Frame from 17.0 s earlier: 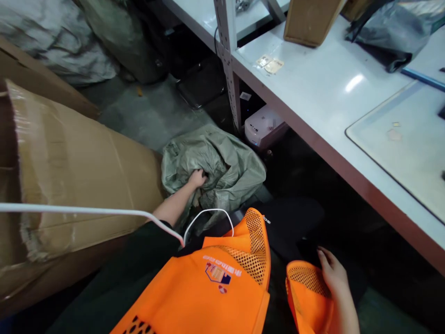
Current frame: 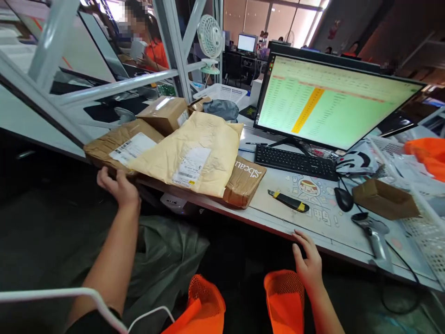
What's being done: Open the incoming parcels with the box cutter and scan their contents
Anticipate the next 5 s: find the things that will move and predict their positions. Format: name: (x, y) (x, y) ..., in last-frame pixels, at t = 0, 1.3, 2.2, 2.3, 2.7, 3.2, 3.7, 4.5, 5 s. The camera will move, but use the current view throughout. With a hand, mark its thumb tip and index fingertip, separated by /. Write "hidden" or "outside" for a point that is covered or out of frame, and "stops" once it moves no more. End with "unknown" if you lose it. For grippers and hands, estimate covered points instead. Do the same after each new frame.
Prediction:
brown box with white lettering: (240, 181) (250, 194) (250, 183) (249, 183) (260, 192) (247, 180) (245, 173) (242, 182) (247, 181)
flat brown parcel with white label: (124, 148) (128, 164) stops
gray barcode scanner: (375, 237) (375, 237) (374, 231) (375, 229) (346, 246) (366, 242) (381, 238) stops
black and yellow box cutter: (289, 201) (289, 201) (289, 201) (289, 201) (289, 201) (289, 201) (289, 201) (289, 204) (297, 220)
left hand: (127, 175)/(107, 169) (222, 218)/(221, 188) unknown
right hand: (295, 246)/(291, 237) (286, 213)/(288, 201) (366, 238)/(376, 242) (364, 237)/(372, 240) (326, 251)/(325, 239) (353, 239)/(356, 241) (335, 193)/(336, 189) (294, 194)/(298, 188) (299, 228)/(297, 211)

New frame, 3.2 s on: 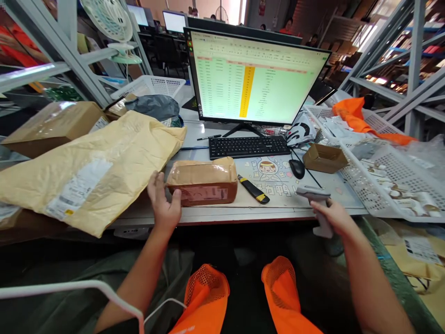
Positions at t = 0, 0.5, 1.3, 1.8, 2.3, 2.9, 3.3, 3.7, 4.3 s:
brown box with white lettering: (202, 182) (196, 176) (192, 187) (199, 184) (199, 184) (189, 188) (190, 179) (221, 192) (219, 187)
gray barcode scanner: (316, 202) (327, 193) stops
black and yellow box cutter: (253, 189) (253, 189) (253, 190) (257, 207) (236, 211) (273, 191) (272, 197) (278, 208) (266, 216)
left hand: (185, 193)/(170, 174) (225, 184)/(218, 163) (199, 200)/(204, 182) (211, 204)/(210, 182) (208, 205)/(210, 182) (175, 211)/(188, 194) (190, 196)/(169, 174) (215, 202)/(221, 179) (243, 212)/(235, 189)
right hand: (308, 203)/(311, 202) (289, 167)/(289, 162) (255, 179)/(258, 171) (261, 214)/(256, 198) (241, 220)/(236, 203) (273, 198)/(272, 186) (271, 202)/(273, 191) (279, 214)/(277, 200) (273, 223)/(266, 207)

